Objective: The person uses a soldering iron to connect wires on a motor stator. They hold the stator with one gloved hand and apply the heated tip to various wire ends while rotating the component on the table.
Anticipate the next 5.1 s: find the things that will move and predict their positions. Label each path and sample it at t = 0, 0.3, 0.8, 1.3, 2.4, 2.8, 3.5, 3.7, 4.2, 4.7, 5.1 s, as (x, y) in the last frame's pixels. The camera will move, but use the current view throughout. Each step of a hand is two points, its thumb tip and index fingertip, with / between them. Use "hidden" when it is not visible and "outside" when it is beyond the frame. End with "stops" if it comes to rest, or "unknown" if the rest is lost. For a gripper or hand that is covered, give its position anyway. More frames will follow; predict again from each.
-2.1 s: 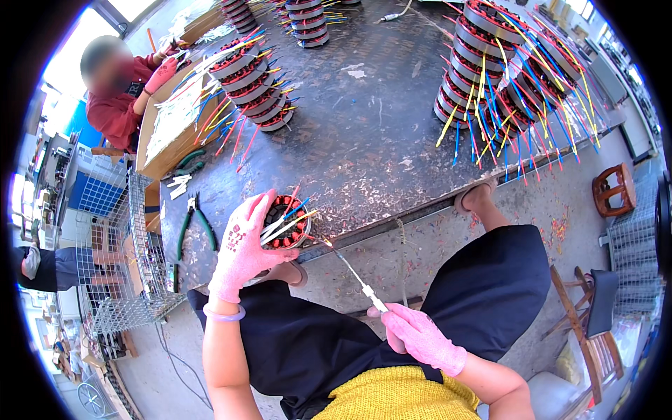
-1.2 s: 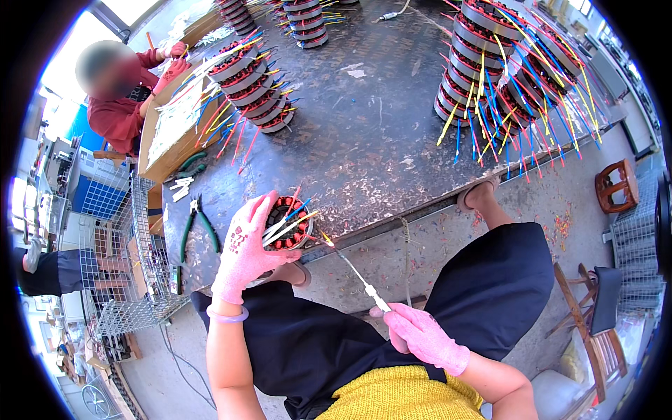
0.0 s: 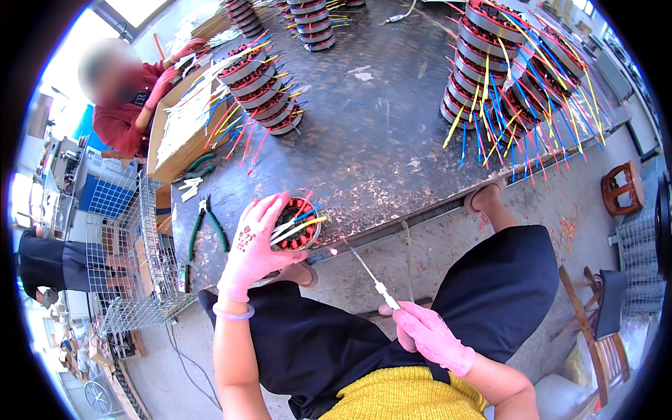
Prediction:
left hand: (301, 255)/(286, 194) (297, 261)/(298, 202) stops

